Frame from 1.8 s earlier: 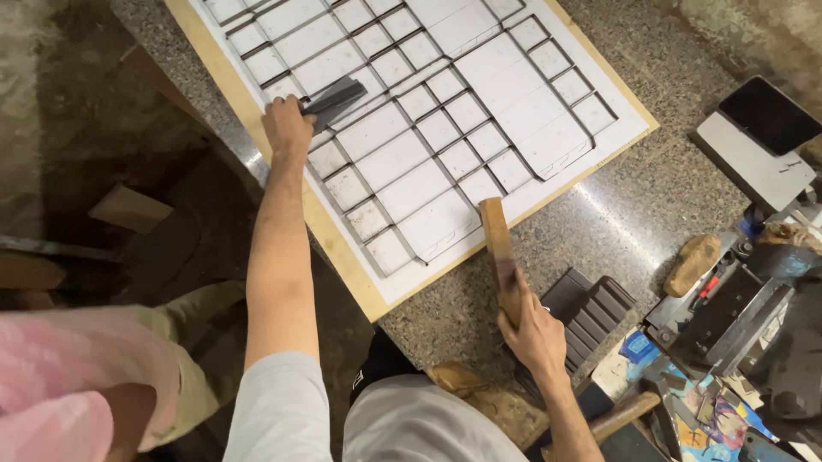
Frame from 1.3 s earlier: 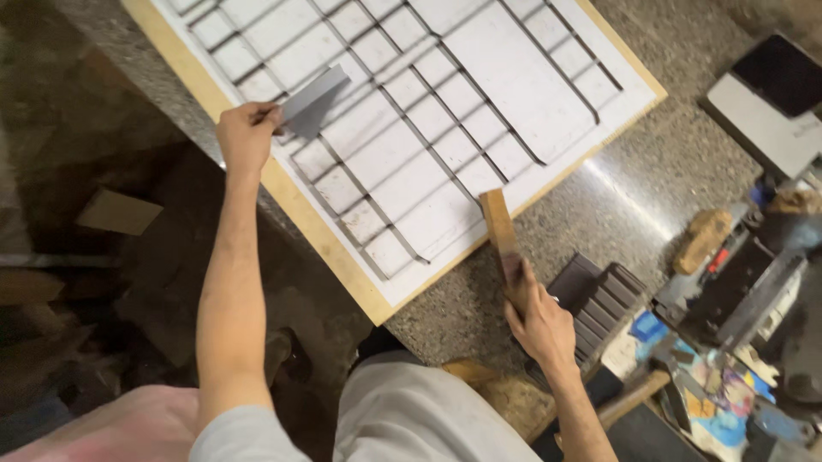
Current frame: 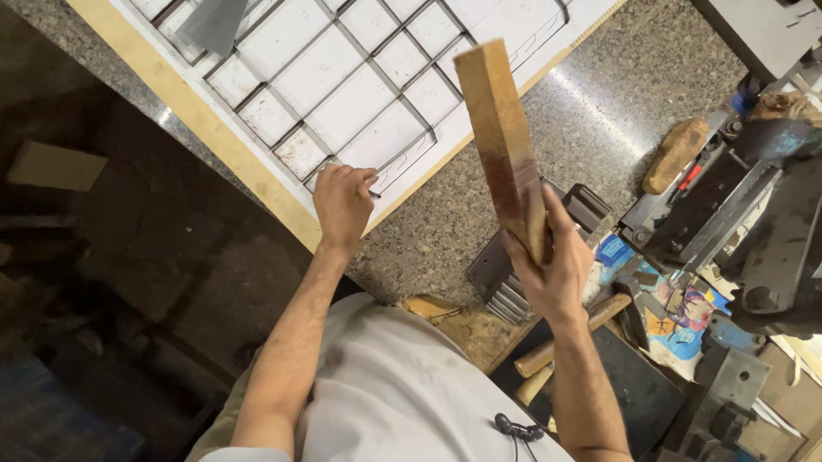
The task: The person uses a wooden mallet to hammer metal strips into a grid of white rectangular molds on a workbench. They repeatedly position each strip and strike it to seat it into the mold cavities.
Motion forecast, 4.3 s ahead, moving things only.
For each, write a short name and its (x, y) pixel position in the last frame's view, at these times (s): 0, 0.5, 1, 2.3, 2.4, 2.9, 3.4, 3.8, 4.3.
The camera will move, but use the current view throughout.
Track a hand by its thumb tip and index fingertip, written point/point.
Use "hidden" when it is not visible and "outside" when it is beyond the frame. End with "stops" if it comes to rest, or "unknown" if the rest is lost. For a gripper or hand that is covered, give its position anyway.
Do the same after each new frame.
wooden mallet block: (505, 151) (467, 132) (451, 152) (399, 182) (413, 202) (421, 189) (460, 173) (476, 165) (456, 184)
short metal strip: (363, 189) hidden hidden (314, 204) (314, 204) (314, 204) (314, 204) hidden hidden
left hand: (371, 176)/(372, 172) (369, 182)/(373, 175) (373, 177)/(374, 172) (261, 198)/(258, 194) (254, 199)/(252, 195) (254, 204)/(250, 200) (300, 209)/(298, 201) (356, 226)/(340, 193) (369, 229)/(346, 197)
right hand: (510, 235)/(546, 192) (473, 208)/(486, 173) (463, 223)/(473, 188) (440, 253)/(420, 222) (441, 255)/(424, 223) (448, 262)/(438, 232) (468, 239)/(467, 205) (481, 242)/(484, 206) (469, 254)/(471, 219)

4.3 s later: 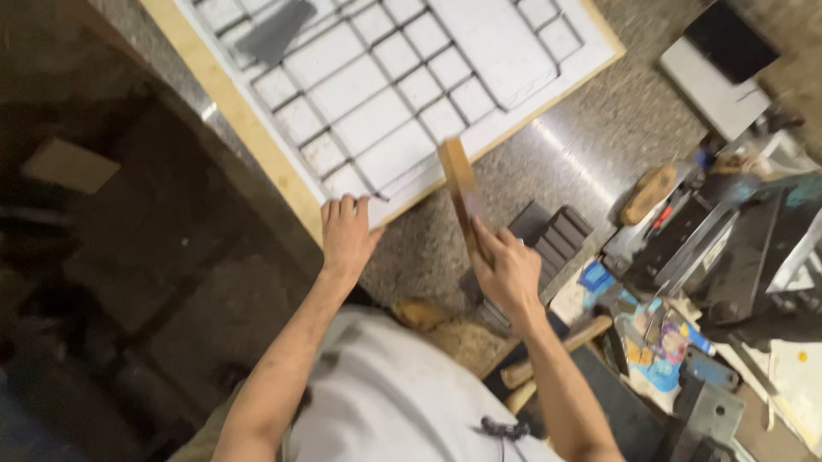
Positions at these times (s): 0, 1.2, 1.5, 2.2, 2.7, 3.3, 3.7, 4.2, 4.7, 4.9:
wooden mallet block: (465, 201) (398, 170) (398, 170) (411, 177) (378, 159) (342, 147) (342, 147) (342, 147) (375, 154) (388, 149)
green-handled pliers: hidden hidden outside outside outside outside outside (569, 168) (603, 235) (603, 235)
stack of gray metal strips: (275, 32) (296, 43) (309, 56) (314, 125) stops
gray metal strip: hidden hidden hidden (307, 42) outside outside outside outside outside outside
left hand: (383, 236)/(367, 205) (311, 86)/(294, 46) (309, 83)/(294, 56) (296, 64)/(291, 59) outside outside outside outside (227, 4)/outside outside
right hand: (476, 257)/(479, 226) (426, 178)/(432, 164) (496, 164)/(472, 162) (397, 190)/(436, 167) (342, 164)/(373, 148) outside outside (544, 132)/(560, 138) (374, 165)/(415, 155) (369, 171)/(399, 156)

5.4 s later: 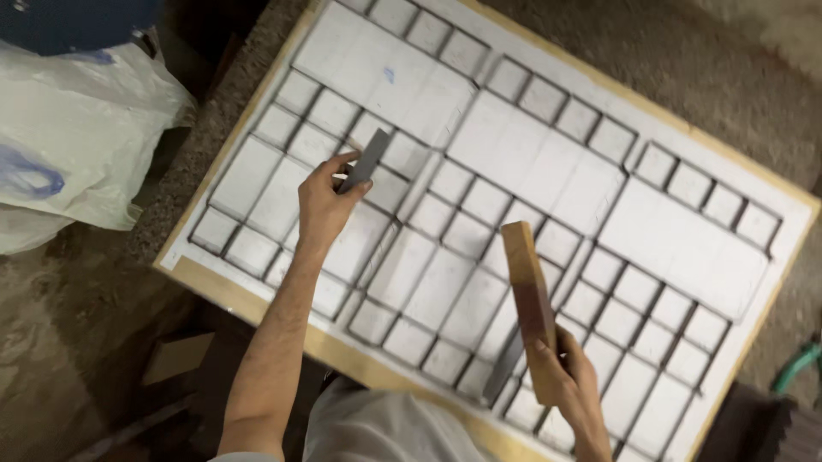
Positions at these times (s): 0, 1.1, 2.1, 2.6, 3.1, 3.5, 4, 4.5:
wooden mallet block: (533, 312) (399, 43) (469, 119) (407, 43) (370, 31) (367, 85) (433, 80) (655, 385)
stack of gray metal strips: (505, 366) (505, 366) (505, 366) (505, 366) (505, 366) (505, 366) (505, 366) (505, 349)
gray metal strip: (366, 160) (271, 41) (365, 52) (354, 50) (342, 29) stops
left hand: (369, 184)/(358, 156) (265, 70)/(258, 56) (355, 59)/(356, 57) (354, 51)/(339, 42) (238, 97)/(236, 95) (217, 136)/(214, 132) (279, 202)/(279, 194) (526, 326)/(518, 309)
right hand: (541, 342)/(546, 323) (416, 79)/(423, 47) (473, 131)/(483, 107) (429, 85)/(430, 48) (388, 86)/(377, 44) (389, 115)/(374, 80) (451, 142)/(454, 118) (651, 431)/(681, 409)

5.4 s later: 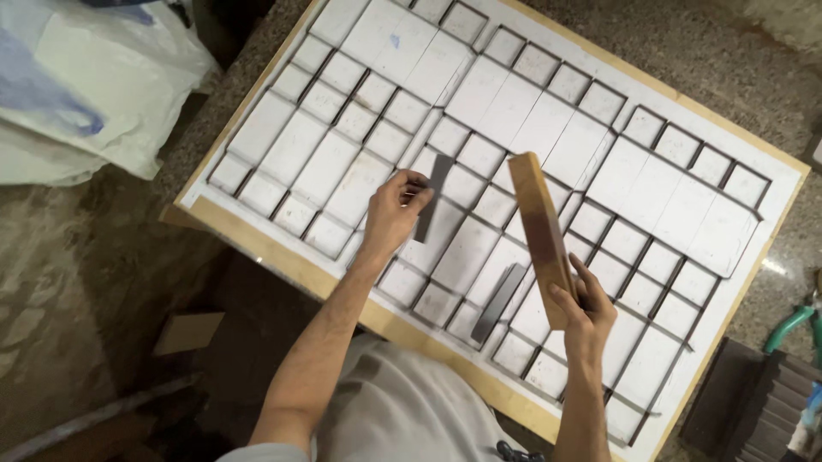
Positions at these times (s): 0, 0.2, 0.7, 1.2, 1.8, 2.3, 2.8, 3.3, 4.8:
wooden mallet block: (543, 240) (506, 176) (479, 130) (481, 72) (365, 8) outside outside outside outside
gray metal strip: (433, 198) (405, 152) (377, 23) (388, 33) (382, 30) (377, 27) (381, 20) (370, 37) (371, 15)
left hand: (429, 194)/(426, 185) (405, 159)/(399, 139) (367, 25)/(366, 17) (377, 23)/(378, 18) outside (364, 11)/(367, 6) (365, 22)/(367, 16) (364, 31)/(358, 2) (181, 80)/(172, 76)
right hand: (555, 292)/(575, 260) (519, 222)/(535, 192) (483, 158)/(501, 142) (481, 110)/(506, 87) (393, 38)/(392, 11) (462, 38)/(475, 4) (419, 36)/outside (410, 26)/(417, 12) (401, 56)/(394, 21)

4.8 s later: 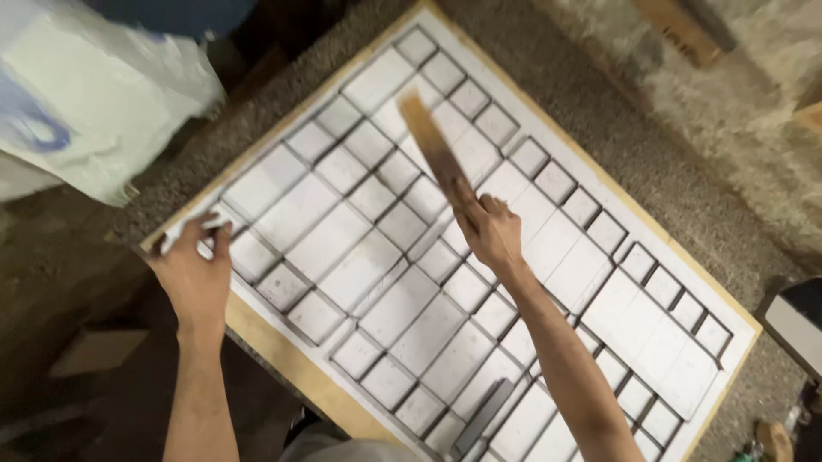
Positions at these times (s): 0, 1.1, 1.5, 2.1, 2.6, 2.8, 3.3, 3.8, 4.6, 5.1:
wooden mallet block: (437, 154) outside outside outside (584, 288) (543, 173) (542, 182) (543, 177) (470, 149) (478, 163)
stack of gray metal strips: (483, 417) (474, 449) (465, 438) stops
gray metal strip: hidden hidden outside (447, 314) (456, 140) (422, 101) (444, 130) (441, 150) (453, 154) (453, 154)
left hand: (228, 225)/(217, 219) outside outside (457, 343)/(455, 319) (449, 144)/(451, 134) (426, 113)/(429, 102) (440, 125)/(442, 119) (441, 146)/(445, 141) (376, 151)/(366, 139) (285, 217)/(281, 213)
right hand: (466, 214)/(468, 183) outside outside outside (572, 345)/(589, 325) (530, 239)/(561, 208) (546, 219)/(560, 190) (548, 230)/(567, 197) (488, 205)/(489, 173) (491, 213)/(497, 182)

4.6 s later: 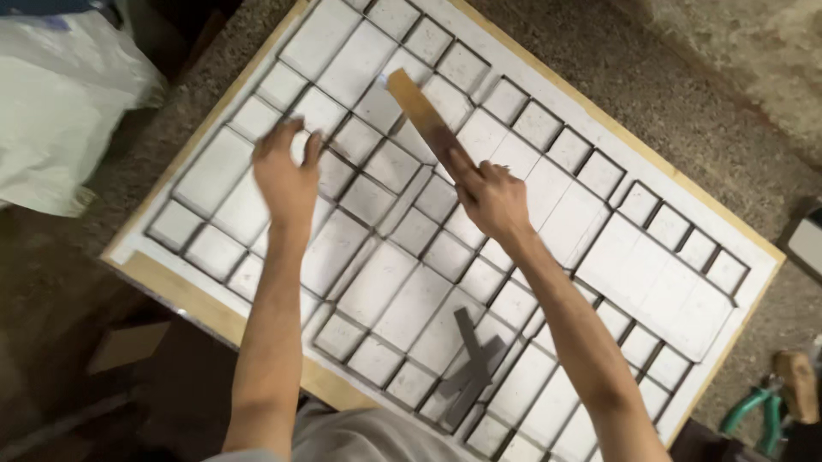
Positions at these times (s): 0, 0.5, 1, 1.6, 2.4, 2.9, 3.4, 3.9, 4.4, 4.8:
wooden mallet block: (433, 131) (443, 154) (451, 111) (456, 150) (595, 434) (620, 433) (605, 321) (529, 181) (565, 209) (570, 192)
gray metal strip: (471, 344) (471, 344) (471, 344) (471, 344) (482, 357) (474, 284) (397, 155) (400, 146) (473, 135) (465, 143)
left hand: (321, 146)/(305, 133) (224, 253)/(219, 248) (212, 279)/(207, 270) (256, 296)/(252, 283) (480, 379)/(501, 375) (486, 349)/(494, 335) (409, 200)/(406, 193) (402, 165)/(400, 158) (472, 153)/(475, 144) (466, 160)/(472, 144)
right hand: (463, 196)/(459, 161) (465, 210)/(468, 176) (464, 208)/(467, 176) (456, 205)/(461, 178) outside outside/(642, 456) (614, 387)/(638, 346) (545, 216)/(541, 182) (572, 264)/(597, 225) (576, 248)/(598, 209)

